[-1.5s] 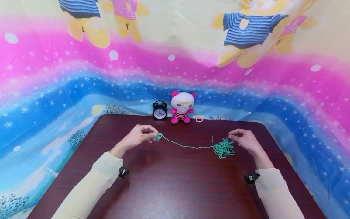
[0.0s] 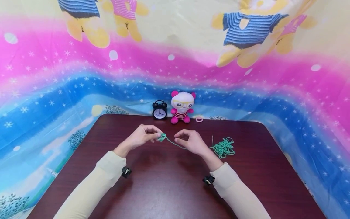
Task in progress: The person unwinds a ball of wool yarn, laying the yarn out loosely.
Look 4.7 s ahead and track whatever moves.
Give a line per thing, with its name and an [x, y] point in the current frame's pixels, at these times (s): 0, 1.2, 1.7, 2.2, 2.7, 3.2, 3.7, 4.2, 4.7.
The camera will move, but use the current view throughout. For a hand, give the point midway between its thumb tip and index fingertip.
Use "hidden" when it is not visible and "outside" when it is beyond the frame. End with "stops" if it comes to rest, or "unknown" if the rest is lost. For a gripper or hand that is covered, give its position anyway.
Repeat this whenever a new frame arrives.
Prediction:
green wool yarn: [162, 137] [164, 136] [162, 133] [158, 132] [157, 131] [153, 132] [159, 133] [164, 134] [222, 148]
left hand: [163, 136] [161, 137] [160, 137] [157, 134] [156, 134] [154, 133] [156, 134] stops
right hand: [176, 139] [187, 129] [194, 127] [194, 129] [198, 129] [210, 127] [221, 127] [236, 125] [243, 126]

